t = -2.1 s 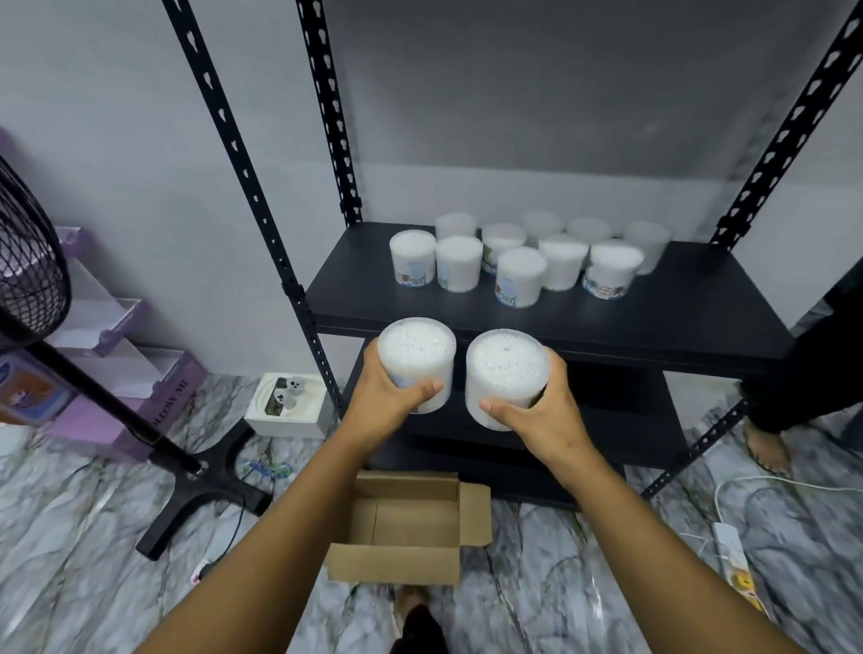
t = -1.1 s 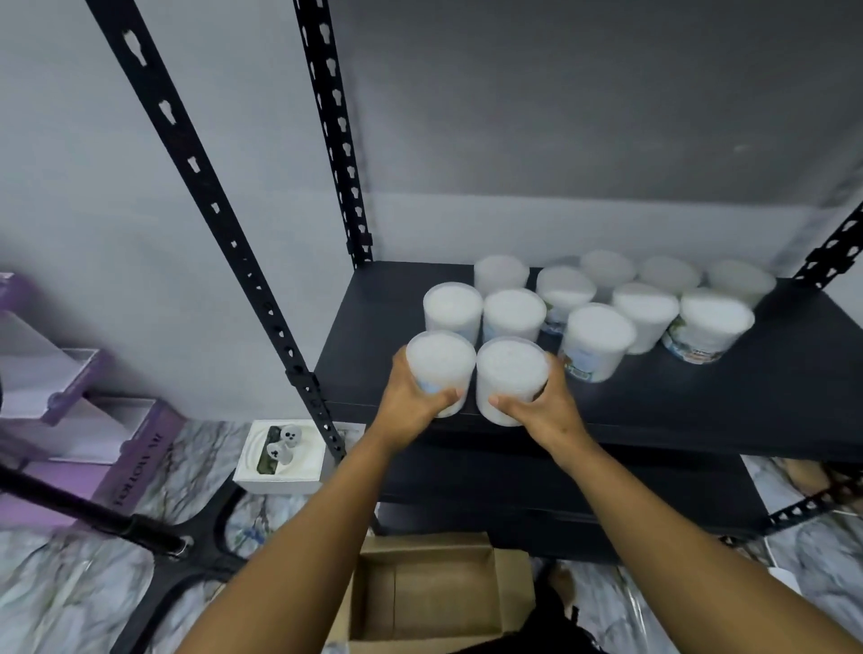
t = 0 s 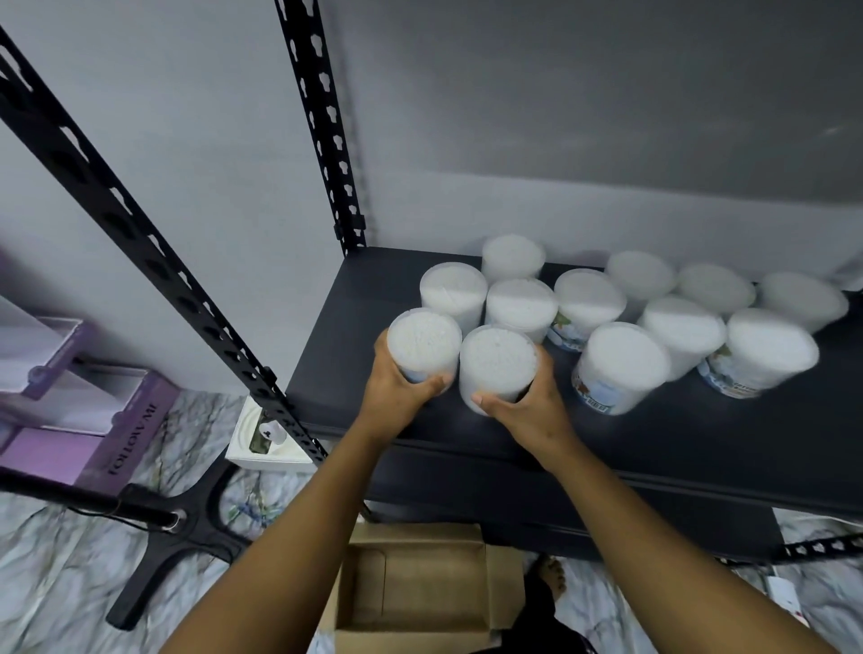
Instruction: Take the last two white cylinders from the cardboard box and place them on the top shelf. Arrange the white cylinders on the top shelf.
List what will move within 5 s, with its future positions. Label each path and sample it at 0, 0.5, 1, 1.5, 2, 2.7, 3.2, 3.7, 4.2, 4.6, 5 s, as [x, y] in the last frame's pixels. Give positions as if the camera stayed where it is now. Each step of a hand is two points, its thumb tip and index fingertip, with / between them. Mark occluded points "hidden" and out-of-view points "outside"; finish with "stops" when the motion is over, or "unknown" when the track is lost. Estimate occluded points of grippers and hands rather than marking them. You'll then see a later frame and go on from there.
white cylindrical tub: [800, 302] [800, 302] [800, 302] [800, 302] [800, 302] [800, 302] [800, 302] [800, 302] [790, 309] [780, 309] [793, 316]
left hand: [449, 376]/[403, 322] [442, 386]/[401, 327] [431, 410]/[417, 379] [511, 492]/[478, 445] [676, 633]/[619, 548] [805, 437]/[750, 383] [825, 349]/[784, 308] [837, 354]/[786, 302] [811, 376]/[770, 315] [803, 368]/[764, 318] [803, 368]/[765, 319]
right hand: [477, 397]/[520, 343] [476, 403]/[520, 342] [498, 424]/[549, 375] [603, 504]/[612, 455] [758, 649]/[747, 568] [860, 447]/[853, 399] outside outside [812, 321]/[820, 273] [797, 326]/[807, 283] [815, 333]/[827, 291]

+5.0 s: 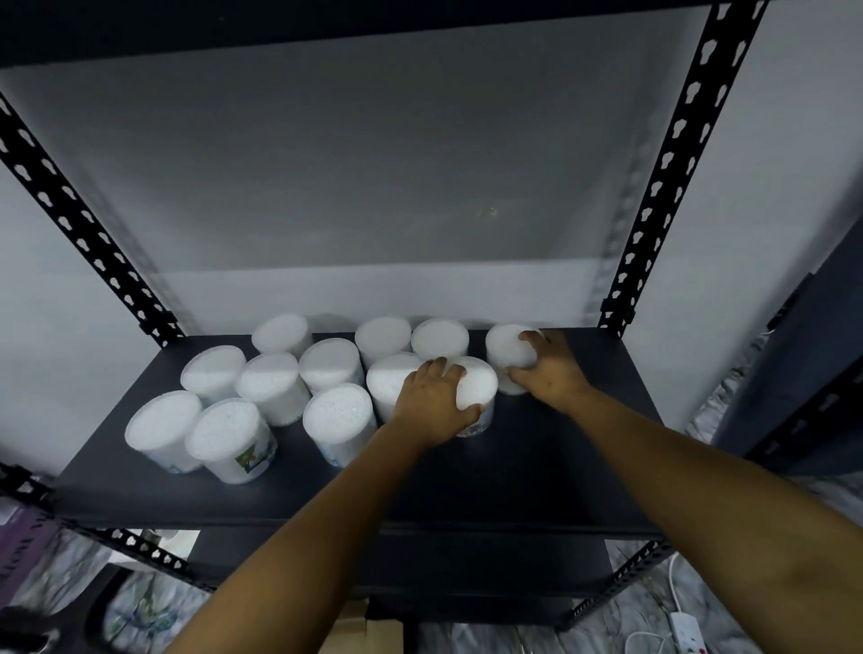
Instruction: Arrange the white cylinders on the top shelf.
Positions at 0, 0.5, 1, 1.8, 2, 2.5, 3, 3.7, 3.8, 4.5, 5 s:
white cylindrical tub: [471, 395] [492, 398] [497, 394] [496, 391] [497, 390] [495, 386] stops
white cylindrical tub: [511, 357] [548, 382] [556, 391] [554, 389] stops
left hand: [478, 404]/[459, 365] [501, 409]/[483, 368] [514, 400]/[493, 361] [498, 389]/[489, 359] [508, 389]/[490, 357] [496, 392]/[482, 355] stops
right hand: [507, 371]/[521, 335] [544, 400]/[560, 360] [542, 398]/[569, 357] [545, 401]/[558, 354] [545, 400]/[566, 350] [540, 392]/[564, 341] [541, 394]/[559, 343] [539, 393]/[558, 341] [542, 394]/[556, 339] [547, 396]/[557, 337] [544, 395]/[565, 332]

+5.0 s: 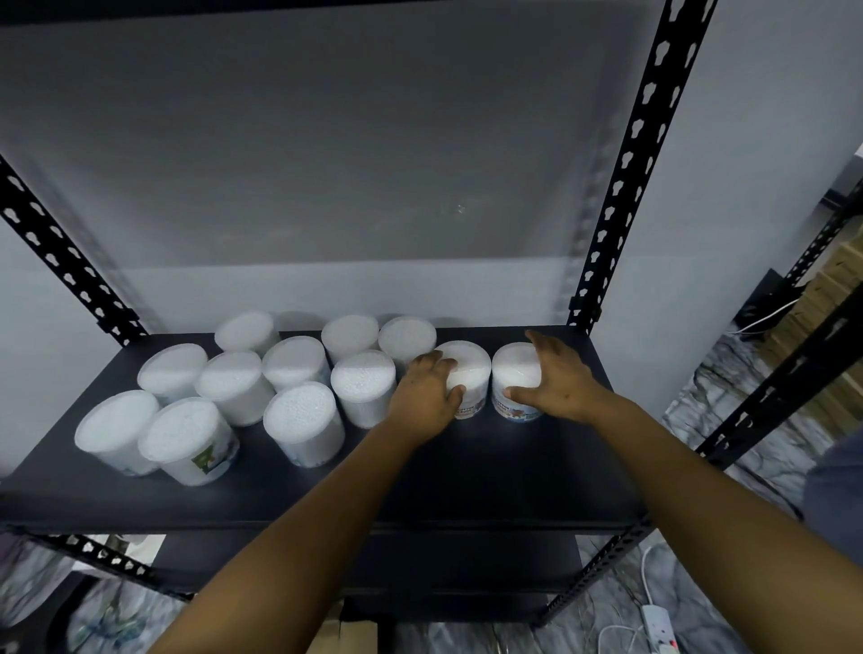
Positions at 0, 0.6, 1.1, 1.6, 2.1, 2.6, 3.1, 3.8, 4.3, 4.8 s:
white cylindrical tub: [364, 387] [364, 387] [364, 387] [364, 387] [364, 387] [372, 389] [357, 393] [339, 409] [354, 434] [408, 446]
white cylindrical tub: [407, 341] [407, 341] [407, 341] [407, 341] [407, 341] [401, 349] [394, 359] [389, 404] [410, 436] [477, 452]
left hand: [460, 383]/[451, 353] [460, 386]/[461, 356] [457, 387]/[458, 358] [455, 388]/[457, 358] [415, 384]/[406, 350] [380, 391]/[360, 354] [361, 398]/[347, 357] [339, 418]/[330, 374] [360, 447]/[352, 401] [416, 459]/[400, 408]
right hand: [508, 392]/[530, 329] [509, 393]/[529, 327] [509, 390]/[528, 326] [509, 391]/[526, 327] [455, 362]/[472, 318] [397, 363]/[407, 323] [378, 370]/[402, 332] [378, 416]/[397, 369] [417, 450]/[419, 415] [473, 470]/[491, 424]

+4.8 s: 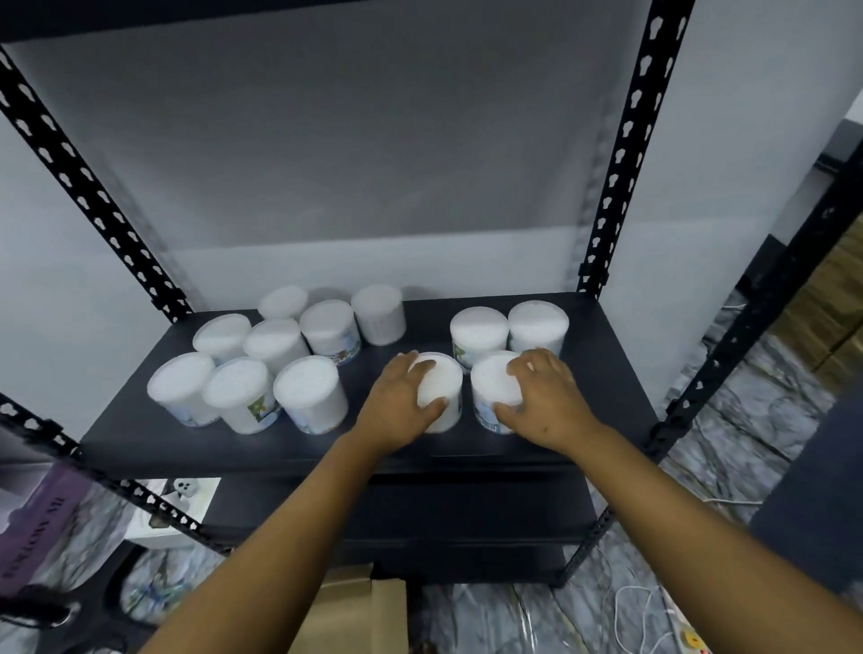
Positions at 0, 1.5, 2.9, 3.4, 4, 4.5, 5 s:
white cylindrical tub: [436, 391] [455, 388] [477, 388] [485, 387] stops
white cylindrical tub: [498, 391] [527, 387] [537, 382] [541, 383] stops
left hand: [444, 396]/[429, 356] [454, 400]/[454, 360] [489, 398]/[476, 360] [495, 398]/[469, 352] [497, 395]/[470, 350] stops
right hand: [495, 405]/[510, 368] [517, 393]/[529, 349] [533, 390]/[540, 341] [532, 389]/[548, 338] [535, 391]/[552, 337] [540, 392]/[557, 332] [541, 391]/[558, 333]

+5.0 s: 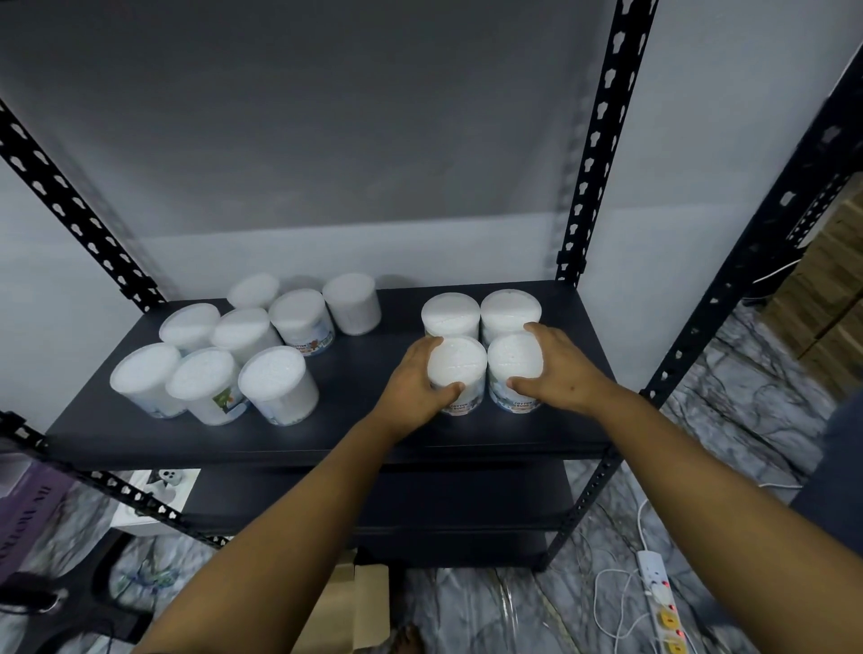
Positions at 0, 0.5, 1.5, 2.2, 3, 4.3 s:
white cylindrical tub: [302, 321] [302, 321] [302, 321] [307, 320] [319, 324] [335, 328]
white cylindrical tub: [352, 303] [352, 303] [352, 303] [348, 302] [367, 317] [391, 328]
left hand: [460, 383]/[437, 335] [432, 373]/[414, 339] [295, 335]/[288, 307] [309, 315]/[299, 282] [323, 320]/[317, 287] [333, 330]/[329, 293]
right hand: [508, 382]/[528, 323] [488, 365]/[504, 323] [321, 337]/[348, 304] [321, 305]/[339, 268] [339, 318]/[358, 285] [368, 326]/[376, 293]

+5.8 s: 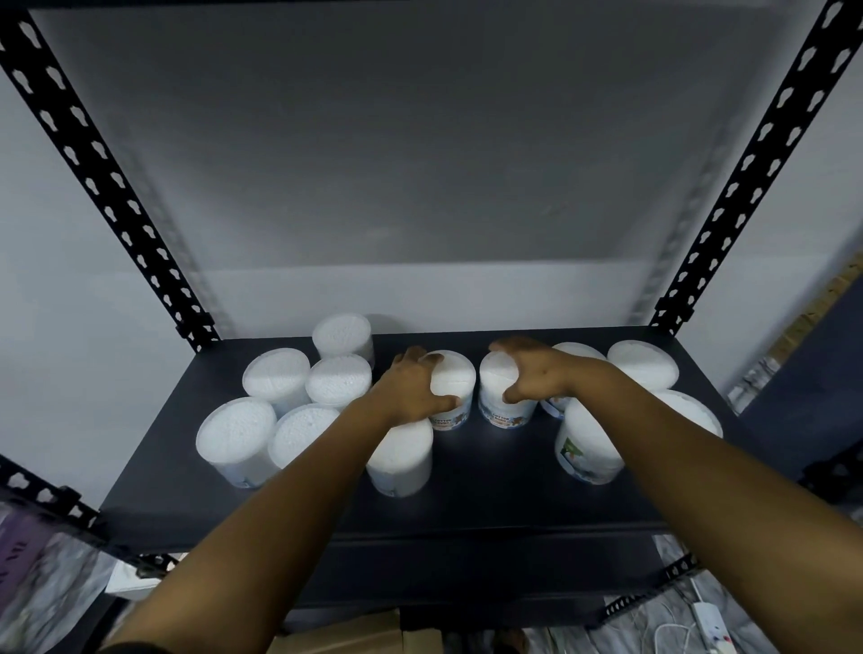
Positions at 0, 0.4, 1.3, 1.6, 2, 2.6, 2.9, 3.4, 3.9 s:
left hand: [456, 399]/[439, 352] [457, 401]/[441, 352] [462, 401]/[442, 351] [463, 401]/[444, 352] [463, 402]/[443, 353] [462, 401]/[443, 353] [463, 400]/[444, 353] [449, 414]/[433, 371] [399, 441]/[388, 397]
right hand: [502, 398]/[491, 342] [503, 398]/[493, 339] [498, 398]/[502, 338] [498, 398]/[501, 338] [497, 397]/[511, 343] [499, 397]/[513, 344] [497, 395]/[514, 345] [483, 404]/[499, 359] [422, 432]/[439, 379]

